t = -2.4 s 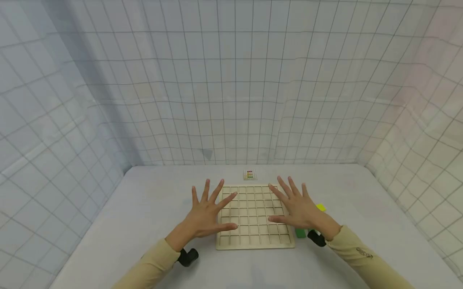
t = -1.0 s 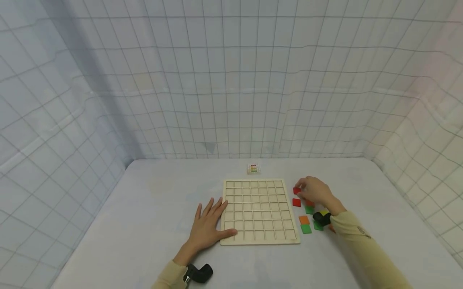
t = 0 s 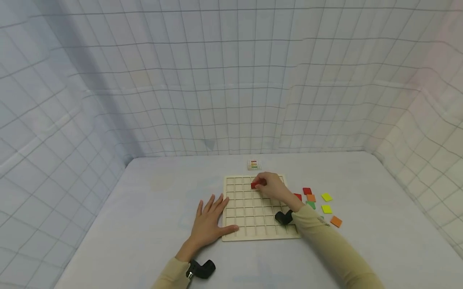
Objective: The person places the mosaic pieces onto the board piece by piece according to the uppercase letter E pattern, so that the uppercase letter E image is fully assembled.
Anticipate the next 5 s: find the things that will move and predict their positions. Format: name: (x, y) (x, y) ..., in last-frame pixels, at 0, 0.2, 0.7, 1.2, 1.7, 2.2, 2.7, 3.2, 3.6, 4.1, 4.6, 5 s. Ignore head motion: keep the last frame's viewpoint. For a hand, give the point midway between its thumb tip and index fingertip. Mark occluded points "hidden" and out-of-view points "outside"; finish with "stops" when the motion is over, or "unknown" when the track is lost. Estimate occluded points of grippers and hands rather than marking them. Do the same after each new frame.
red square tile: (298, 197) (298, 197) (298, 197) (298, 197) (297, 198) (297, 199) (297, 196) (296, 195) (294, 191) (278, 184) (259, 187) (255, 187)
right hand: (247, 186) (243, 185) (242, 186) (243, 186) (259, 191) (286, 194) (288, 197) (287, 196) (286, 192) (267, 186) (251, 187) (249, 187)

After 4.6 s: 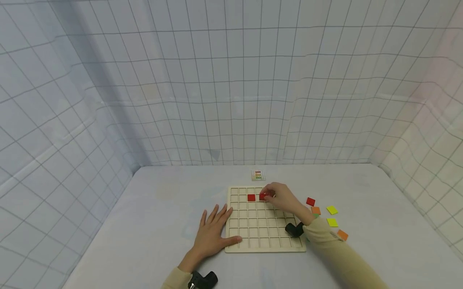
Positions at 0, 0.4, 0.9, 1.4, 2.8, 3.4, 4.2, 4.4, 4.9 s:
red square tile: (310, 201) (310, 201) (310, 201) (310, 201) (310, 200) (310, 198) (306, 199) (301, 197) (276, 198)
right hand: (256, 196) (254, 196) (254, 196) (254, 199) (302, 200) (302, 202) (297, 200) (291, 199) (269, 200)

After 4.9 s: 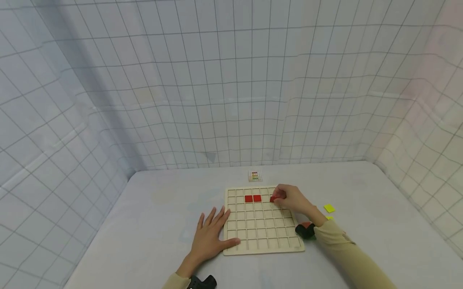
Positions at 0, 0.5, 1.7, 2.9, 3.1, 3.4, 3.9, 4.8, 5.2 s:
yellow square tile: (329, 209) (329, 209) (329, 209) (329, 209) (329, 209) (329, 208) (329, 209) (320, 202) (292, 203)
right hand: (267, 200) (260, 198) (261, 198) (311, 203) (319, 207) (321, 210) (322, 211) (314, 203) (285, 203)

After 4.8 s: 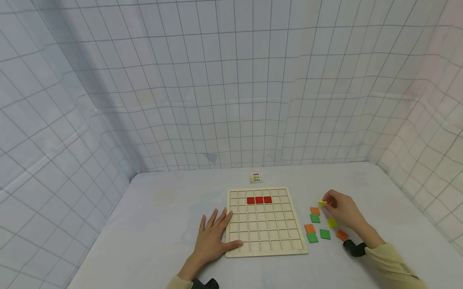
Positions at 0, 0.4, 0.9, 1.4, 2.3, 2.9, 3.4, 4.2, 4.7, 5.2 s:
yellow square tile: (323, 203) (294, 204) (262, 208) (252, 207) stops
orange square tile: (315, 211) (315, 211) (315, 211) (315, 211) (315, 211) (315, 211) hidden hidden (311, 209) (306, 203)
right hand: (316, 204) (287, 205) (257, 207) (247, 205) (247, 209) (255, 222) (299, 210) (305, 212) (303, 210) (295, 205)

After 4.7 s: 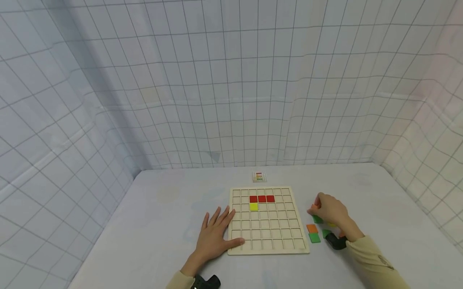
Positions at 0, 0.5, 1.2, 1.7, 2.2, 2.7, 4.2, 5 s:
orange square tile: (314, 209) (309, 203) (269, 211) (256, 217) stops
right hand: (305, 209) (298, 204) (260, 212) (249, 215) (247, 213) (248, 214) (266, 221) (302, 227)

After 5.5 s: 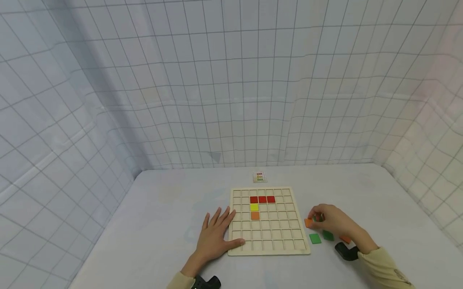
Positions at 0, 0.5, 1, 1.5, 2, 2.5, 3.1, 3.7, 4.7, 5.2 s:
orange square tile: (309, 222) (308, 223) (306, 213) (280, 214) (266, 215) stops
orange square tile: (345, 239) (345, 239) (345, 239) (345, 239) (345, 239) (345, 239) (345, 239) hidden (345, 229) (344, 224)
right hand: (301, 224) (300, 223) (296, 215) (272, 214) (259, 214) (258, 215) (262, 224) (303, 228) (337, 231) (336, 224)

